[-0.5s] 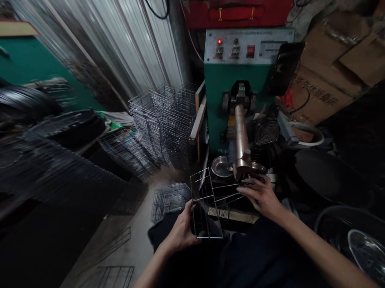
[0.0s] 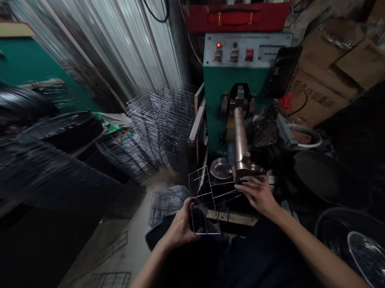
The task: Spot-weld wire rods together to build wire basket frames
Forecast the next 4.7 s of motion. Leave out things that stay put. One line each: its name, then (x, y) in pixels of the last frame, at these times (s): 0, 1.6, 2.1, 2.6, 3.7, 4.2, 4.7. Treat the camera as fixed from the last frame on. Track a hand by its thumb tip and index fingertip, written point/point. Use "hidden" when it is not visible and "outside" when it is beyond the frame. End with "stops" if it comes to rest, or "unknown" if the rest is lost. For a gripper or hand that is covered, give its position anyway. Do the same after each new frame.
wire basket frame: (208, 200) (210, 217) (200, 206) (189, 202) (194, 199) (196, 192) (195, 184)
left hand: (198, 231)/(195, 199) (202, 274)/(186, 210) (198, 254)/(180, 205) (184, 257)/(172, 203) (191, 244)/(177, 198) (191, 237)/(178, 192) (189, 230)/(173, 185)

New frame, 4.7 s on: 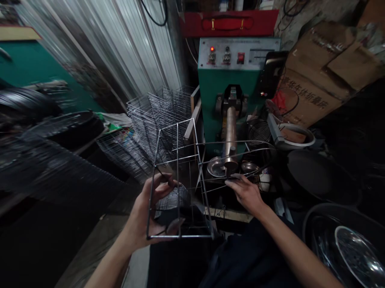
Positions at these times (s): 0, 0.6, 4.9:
wire basket frame: (188, 178) (182, 169) hidden
left hand: (179, 216)/(165, 176) (177, 217)/(169, 173) outside/(111, 227)
right hand: (237, 187)/(225, 182) (242, 184)/(233, 182) unknown

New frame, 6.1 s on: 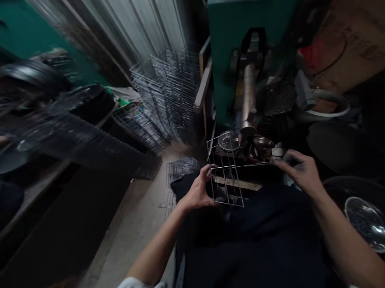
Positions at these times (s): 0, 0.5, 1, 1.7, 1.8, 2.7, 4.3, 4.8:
wire basket frame: (225, 170) (226, 163) (225, 154) (229, 152) (229, 151) (231, 149) hidden hidden
bent wire rod: (247, 165) (245, 159) (239, 152) (243, 147) (242, 147) (245, 145) hidden hidden
left hand: (221, 202)/(213, 166) (222, 190)/(216, 158) (221, 180)/(215, 151) (225, 175)/(218, 147) (224, 175)/(218, 147) (226, 172)/(221, 144) unknown
right hand: (274, 160)/(285, 167) (266, 154)/(278, 162) (256, 148)/(266, 153) (259, 144)/(267, 148) (259, 143)/(267, 148) (260, 141)/(269, 146) (347, 253)/(347, 249) outside

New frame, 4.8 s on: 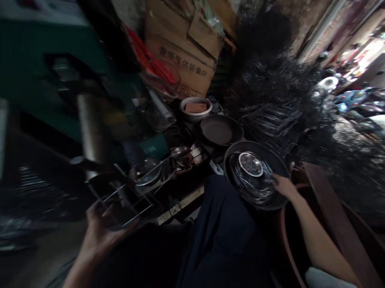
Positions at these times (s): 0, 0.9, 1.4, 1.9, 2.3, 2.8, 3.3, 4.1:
wire basket frame: hidden (141, 223) (137, 220) (139, 209) (138, 204) (141, 204) stops
bent wire rod: hidden (163, 195) (154, 197) (153, 190) (153, 186) (154, 184) (156, 186) (160, 188)
right hand: (274, 180)/(273, 178) (176, 158)/(189, 161) (165, 171)/(181, 169) (162, 165)/(178, 163) (163, 163)/(177, 162) (163, 162)/(177, 161) (165, 161)/(179, 160) (176, 157)/(184, 161)

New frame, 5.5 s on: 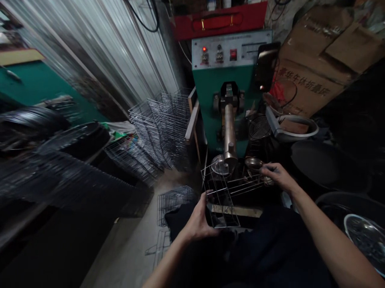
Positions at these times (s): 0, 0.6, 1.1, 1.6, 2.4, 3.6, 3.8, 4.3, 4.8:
wire basket frame: (221, 196) (225, 189) (227, 186) (227, 184) (226, 184) (224, 176) (224, 176) (225, 177) (248, 257)
left hand: (220, 229)/(213, 191) (222, 220)/(214, 186) (223, 216)/(215, 184) (224, 212)/(219, 185) (226, 211)/(219, 186) (225, 200)/(217, 179) (224, 199)/(216, 180) (225, 201)/(217, 181) (203, 251)/(215, 242)
right hand: (259, 170)/(267, 178) (252, 166)/(261, 172) (253, 165)/(259, 171) (253, 165)/(260, 170) (252, 173)/(255, 178) (242, 164)/(250, 169) (241, 163)/(250, 169) (264, 159)/(264, 161) (279, 187)/(274, 176)

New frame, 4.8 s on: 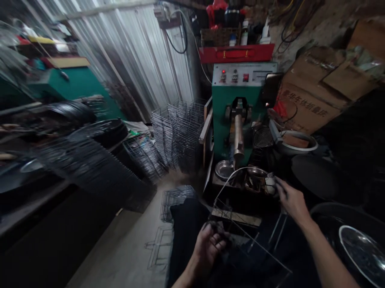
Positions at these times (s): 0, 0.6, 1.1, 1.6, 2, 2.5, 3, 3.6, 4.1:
wire basket frame: (247, 236) (245, 263) (243, 252) (241, 261) (243, 259) (243, 256) (243, 253) (245, 242) (247, 236)
left hand: (210, 226)/(218, 225) (218, 198)/(219, 192) (222, 187)/(225, 188) (223, 185)/(224, 187) (225, 185)/(226, 187) (223, 185)/(222, 188) (224, 185)/(222, 188) (223, 176)/(222, 179) (222, 174)/(222, 177)
right hand: (276, 186)/(272, 177) (245, 189)/(238, 188) (252, 188)/(248, 188) (266, 206)/(259, 200) (263, 196)/(258, 186) (250, 188)/(247, 185) (250, 187)/(249, 187) (248, 178)/(248, 179) (249, 176)/(248, 177)

